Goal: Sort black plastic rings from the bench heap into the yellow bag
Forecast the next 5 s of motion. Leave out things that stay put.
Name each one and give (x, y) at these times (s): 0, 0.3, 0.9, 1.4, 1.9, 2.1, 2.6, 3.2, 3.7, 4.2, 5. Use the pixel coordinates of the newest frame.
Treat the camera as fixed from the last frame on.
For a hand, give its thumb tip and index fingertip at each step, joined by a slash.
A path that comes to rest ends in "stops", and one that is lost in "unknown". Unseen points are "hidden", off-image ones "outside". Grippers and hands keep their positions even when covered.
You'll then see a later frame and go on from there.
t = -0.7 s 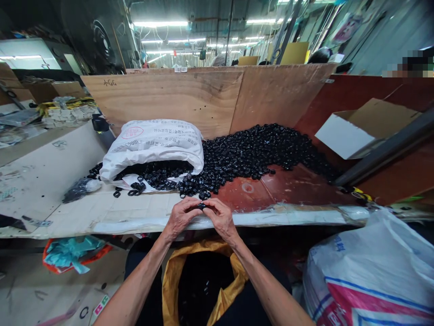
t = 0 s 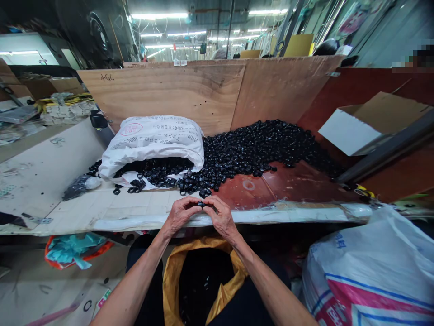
black plastic ring: (201, 205) (200, 203) (200, 203) (199, 201) (199, 203) (199, 206) (195, 219) hidden hidden hidden hidden
black plastic ring: hidden hidden hidden hidden hidden hidden (206, 203) (202, 196) (201, 194) (205, 198) (205, 202)
left hand: (201, 208)/(202, 202) (201, 208)/(202, 203) (201, 208)/(202, 204) (198, 205)/(198, 201) (198, 206)/(199, 202) (200, 210)/(201, 206) (204, 224)/(204, 218) (204, 201)/(202, 194) (202, 198)/(199, 193) (206, 203)/(203, 196) (206, 204)/(205, 199)
right hand: (206, 206)/(202, 204) (205, 205)/(203, 204) (204, 205)/(201, 202) (202, 206)/(200, 206) (203, 206)/(202, 207) (204, 210)/(201, 208) (215, 211)/(216, 214) (214, 193)/(213, 190) (209, 199)/(207, 196) (210, 198)/(208, 195) (209, 197)/(210, 207)

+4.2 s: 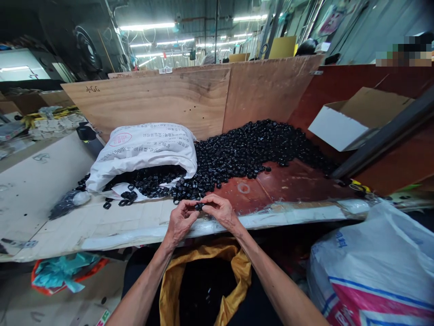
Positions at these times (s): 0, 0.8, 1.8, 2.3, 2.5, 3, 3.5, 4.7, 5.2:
black plastic ring: (198, 207) (199, 211) (197, 226) hidden hidden hidden hidden hidden hidden
black plastic ring: hidden hidden (190, 212) (190, 212) (188, 211) (189, 206) (196, 204) stops
left hand: (200, 212)/(197, 205) (199, 214)/(199, 208) (193, 233)/(197, 227) (190, 216)/(190, 210) (188, 213)/(190, 207) (190, 210)/(191, 205) (192, 211)/(193, 206) stops
right hand: (203, 207)/(201, 204) (202, 206)/(205, 216) (198, 227)/(201, 231) (203, 206)/(201, 204) (196, 212)/(190, 209) (200, 209)/(197, 203) (198, 208)/(199, 202) (198, 209)/(197, 204) (199, 208)/(196, 206)

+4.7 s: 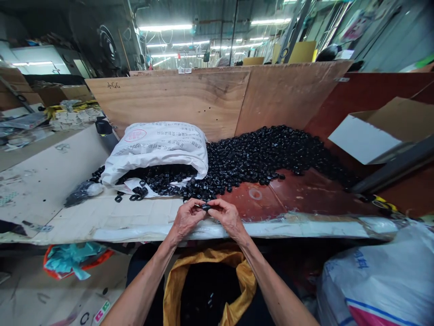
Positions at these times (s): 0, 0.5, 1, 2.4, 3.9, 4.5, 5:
black plastic ring: (205, 207) (206, 208) (206, 208) (204, 241) hidden hidden hidden
left hand: (205, 212)/(206, 206) (205, 211)/(207, 207) (206, 212)/(207, 207) (203, 239)/(205, 237) (202, 212)/(207, 205) (206, 209)/(207, 202) (209, 210)/(206, 205)
right hand: (209, 211)/(208, 205) (210, 210)/(207, 207) (210, 210)/(209, 204) (208, 230)/(211, 238) (228, 202)/(228, 197) (211, 206)/(209, 202) (211, 207)/(209, 205)

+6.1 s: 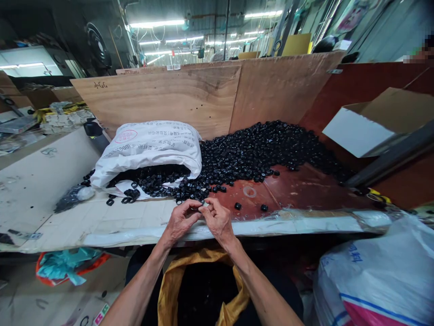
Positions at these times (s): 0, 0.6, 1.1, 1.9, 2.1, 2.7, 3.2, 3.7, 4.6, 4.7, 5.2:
black plastic ring: (203, 206) (199, 206) (199, 207) (201, 209) (200, 207) (199, 208) (198, 247) (205, 266) hidden hidden hidden
left hand: (202, 214)/(202, 208) (200, 211)/(199, 204) (200, 212)/(200, 205) (203, 214)/(204, 208) (202, 212)/(201, 205) (199, 213)/(199, 206) (195, 256)/(198, 248) (195, 274)/(205, 269) (206, 213)/(208, 208) stops
right hand: (201, 208)/(203, 204) (204, 208)/(201, 212) (203, 207)/(204, 216) (204, 205)/(205, 208) (204, 208)/(202, 207) (202, 212)/(201, 210) (200, 251)/(198, 254) (209, 256)/(210, 265) (215, 210)/(212, 203) (212, 212)/(209, 206) (213, 214)/(210, 210)

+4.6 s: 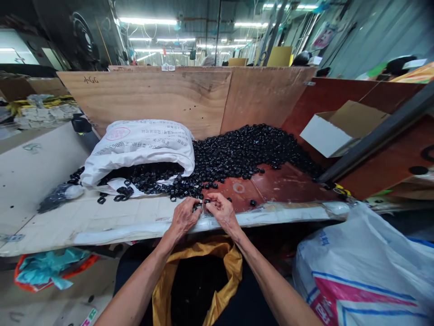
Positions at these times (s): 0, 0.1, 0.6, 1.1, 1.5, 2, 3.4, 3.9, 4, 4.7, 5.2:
small black plastic piece: (229, 200) (229, 200) (229, 200) (229, 200) (229, 200) (229, 200) (208, 200) hidden hidden hidden hidden
right hand: (208, 205)/(205, 199) (205, 206)/(202, 201) (207, 208)/(203, 204) (206, 204)/(202, 202) (202, 207)/(203, 208) (205, 209)/(203, 210) (207, 203)/(206, 200) (202, 210)/(201, 205) (202, 210)/(201, 205) (200, 205)/(200, 206) (199, 209)/(200, 215)

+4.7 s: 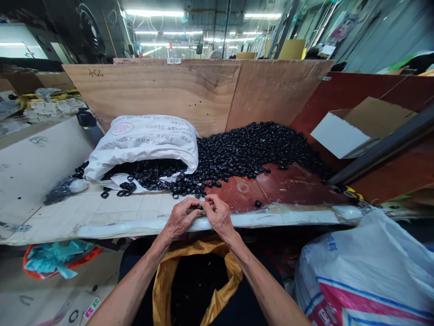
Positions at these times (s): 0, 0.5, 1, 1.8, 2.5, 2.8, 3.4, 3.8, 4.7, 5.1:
black plastic ring: (201, 206) (199, 204) (200, 215) hidden hidden hidden hidden hidden hidden hidden
black plastic ring: hidden hidden hidden (196, 193) (197, 198) (197, 199) (201, 199) (200, 198) (199, 198) (198, 203)
left hand: (199, 210)/(203, 206) (198, 208)/(199, 203) (195, 221)/(200, 215) (195, 195)/(196, 195) (196, 203)/(195, 195) (198, 204)/(198, 197) (200, 203)/(201, 199) (200, 204)/(202, 200) (198, 202)/(199, 198) (197, 210)/(200, 205)
right hand: (203, 204)/(202, 204) (202, 207)/(202, 213) (203, 218)/(200, 217) (203, 197)/(202, 194) (202, 201)/(198, 196) (203, 200)/(198, 197) (204, 200)/(201, 197) (202, 199)/(201, 196) (202, 200)/(203, 206) (200, 206)/(199, 207)

